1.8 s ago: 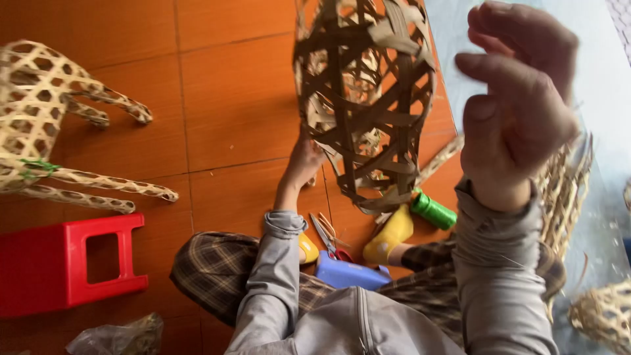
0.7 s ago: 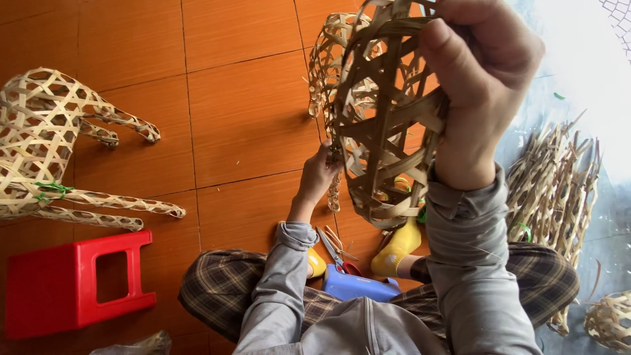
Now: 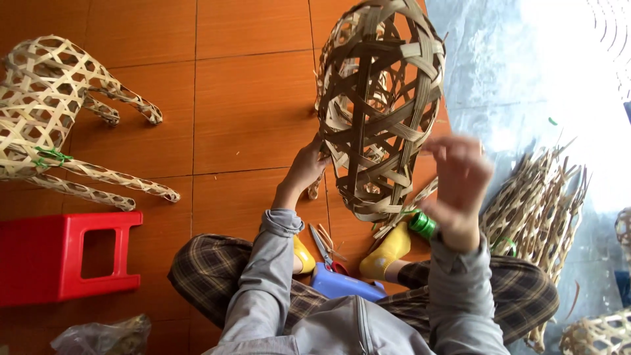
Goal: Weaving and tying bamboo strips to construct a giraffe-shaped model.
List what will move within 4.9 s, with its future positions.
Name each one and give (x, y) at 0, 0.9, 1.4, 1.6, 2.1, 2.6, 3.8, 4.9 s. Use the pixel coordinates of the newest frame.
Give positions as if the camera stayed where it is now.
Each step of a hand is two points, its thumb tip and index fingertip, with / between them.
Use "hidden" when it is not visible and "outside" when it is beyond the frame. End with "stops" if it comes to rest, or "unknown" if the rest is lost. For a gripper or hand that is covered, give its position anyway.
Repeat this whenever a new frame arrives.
woven bamboo giraffe model with neck and head: (375, 108) (385, 107) (386, 125) (394, 131) (403, 143) (401, 135) (393, 139) (388, 130)
left hand: (333, 157)/(327, 121) (334, 148)/(328, 128) (338, 151)/(324, 119) (335, 160)/(334, 140) (343, 160)/(348, 145) (335, 154)/(340, 136) (319, 241)/(312, 237) (333, 205)/(330, 190)
right hand: (419, 203)/(457, 152) (443, 113)/(476, 72) (437, 126)/(490, 64) (443, 135)/(435, 127) (396, 154)/(399, 153) (388, 196)/(391, 197) (389, 240)/(385, 245) (382, 206)/(395, 190)

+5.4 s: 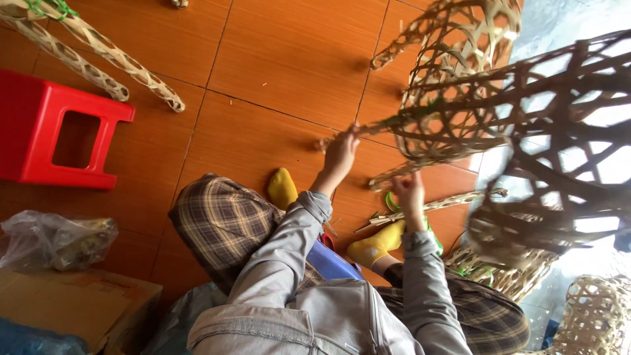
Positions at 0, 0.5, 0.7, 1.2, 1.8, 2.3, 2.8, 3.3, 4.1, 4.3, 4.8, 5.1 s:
woven bamboo giraffe model with neck and head: (458, 89) (470, 111) (475, 114) (492, 114) (507, 124) (508, 127) (530, 131) stops
red-handled scissors: (326, 240) (326, 240) (326, 240) (326, 240) (326, 240) (326, 240) (326, 240) (326, 240) (326, 240) (326, 240) (329, 219) (324, 219)
length of green plastic ribbon: (392, 202) (392, 202) (392, 202) (392, 202) (392, 202) (392, 202) (405, 190) (359, 208) (378, 209) (389, 194) (299, 113) (262, 157)
left hand: (360, 143)/(358, 125) (369, 149)/(366, 139) (368, 145)/(367, 134) (373, 142)/(372, 132) (374, 142)/(371, 131) (382, 141)/(378, 135) (367, 145)/(358, 133) (405, 189)/(409, 179) (375, 183)/(377, 181) (410, 193)/(417, 178) (317, 106)/(325, 110) (240, 125)/(235, 107)
right hand: (394, 177)/(405, 164) (361, 178)/(371, 157) (399, 193)/(396, 190) (457, 168)/(468, 164) (453, 173)/(477, 165) (460, 170)/(469, 165) (420, 197)/(417, 196) (400, 191)/(402, 181) (468, 193)/(467, 190) (422, 186)/(421, 184) (343, 225)/(345, 218) (342, 231)/(344, 233)

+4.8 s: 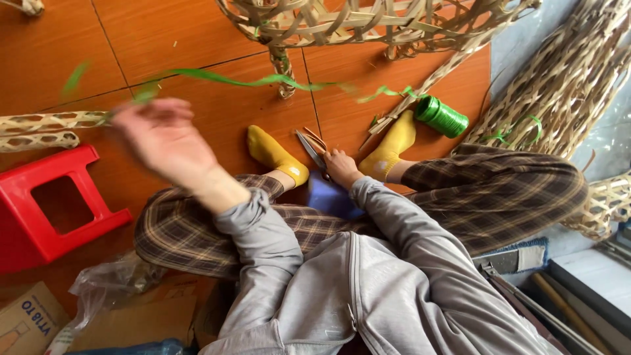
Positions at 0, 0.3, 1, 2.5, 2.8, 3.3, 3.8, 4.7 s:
red-handled scissors: (319, 160) (317, 161) (319, 164) (372, 130) (350, 138) (412, 141) (411, 136) (372, 141)
length of green plastic ribbon: (212, 77) (207, 145) (230, 156) (330, 147) (336, 126) (354, 127) (371, 120) (390, 104)
left hand: (128, 115)/(146, 111) (59, 190)/(43, 172) (109, 145)/(82, 138) (276, 69)/(278, 58) (340, 83)/(338, 81) (343, 92)/(335, 82) (369, 106)/(366, 103) (372, 87)/(362, 70)
right hand: (326, 166)/(326, 158) (330, 170)/(334, 171) (330, 169)/(333, 156) (371, 119)/(357, 129) (348, 130)/(343, 143) (414, 128)/(398, 140) (416, 125)/(398, 137) (365, 141)/(362, 148)

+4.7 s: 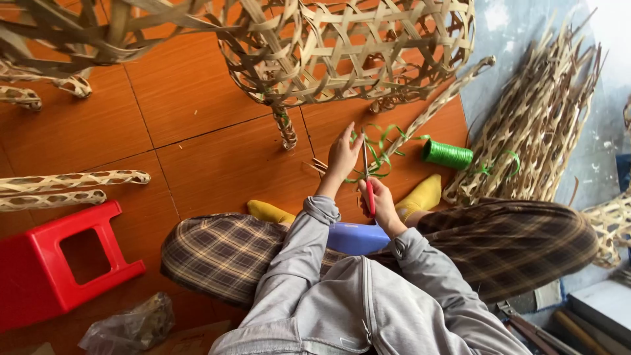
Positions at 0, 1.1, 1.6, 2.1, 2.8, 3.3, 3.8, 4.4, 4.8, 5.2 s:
red-handled scissors: (368, 179) (406, 183) (403, 171) (364, 182) (361, 177) (357, 191) (382, 182) (327, 158) stops
length of green plastic ribbon: (380, 148) (381, 158) (380, 155) (376, 145) (372, 153) (359, 156) (342, 159) (359, 163) (363, 176) (365, 147)
left hand: (362, 135)/(353, 122) (361, 142)/(361, 138) (364, 141)/(365, 137) (360, 127)/(359, 120) (356, 152)/(357, 151) (327, 121)/(326, 120) (338, 131)/(341, 126) (358, 145)/(358, 143) (362, 148)/(361, 145) (363, 142)/(359, 138)
right hand: (361, 180)/(359, 187) (395, 179)/(391, 189) (391, 169)/(388, 181) (357, 186)/(364, 184) (358, 180)/(357, 181) (350, 197)/(361, 196) (376, 191)/(386, 190) (366, 145)/(368, 144) (367, 147)/(370, 141) (371, 147)/(376, 144)

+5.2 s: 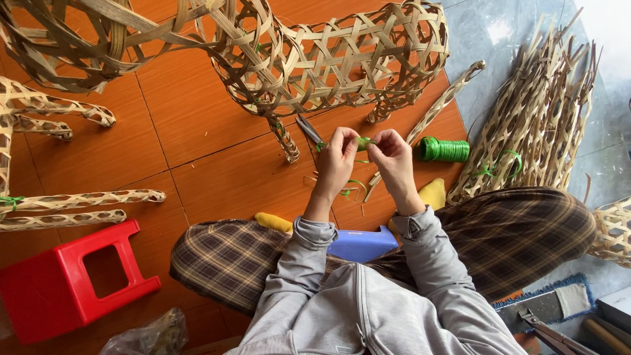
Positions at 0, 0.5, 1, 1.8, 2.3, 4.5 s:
length of green plastic ribbon: (363, 145) (367, 145) (364, 143) (443, 151) (458, 143) (190, 213)
left hand: (360, 139)/(357, 136) (366, 142)/(362, 144) (364, 136)/(362, 139) (329, 135)/(327, 136) (353, 147)/(355, 149) (106, 155)/(108, 150)
right hand: (369, 144)/(374, 141) (370, 144)/(373, 143) (375, 145)/(375, 142) (590, 101)/(580, 114) (561, 113)/(566, 100) (596, 161)/(588, 154)

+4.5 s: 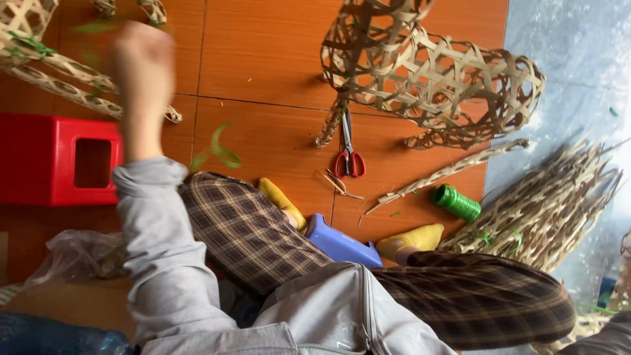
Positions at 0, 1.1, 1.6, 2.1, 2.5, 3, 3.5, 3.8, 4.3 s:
woven bamboo giraffe model with neck and head: (419, 74) (419, 74) (419, 74) (419, 74) (419, 74) (419, 74) (413, 50) (411, 45) (411, 45)
length of green plastic ribbon: (217, 148) (377, 133) (407, 168) (358, 143) (355, 143) (352, 142) (346, 95) (360, 91) (366, 92)
left hand: (165, 46)/(170, 42) (305, 122)/(302, 126) (307, 148)/(308, 149) (348, 138)/(354, 134) (345, 135)/(349, 129) (352, 138)/(350, 136) (347, 94)/(339, 75) (357, 99)/(350, 93) (362, 104)/(358, 94)
right hand: (576, 268)/(569, 259) (462, 153)/(454, 147) (538, 159)/(516, 151) (367, 145)/(361, 151) (360, 149)/(362, 140) (355, 144)/(356, 138) (354, 100)/(356, 102) (366, 95)/(368, 97) (371, 97)/(373, 104)

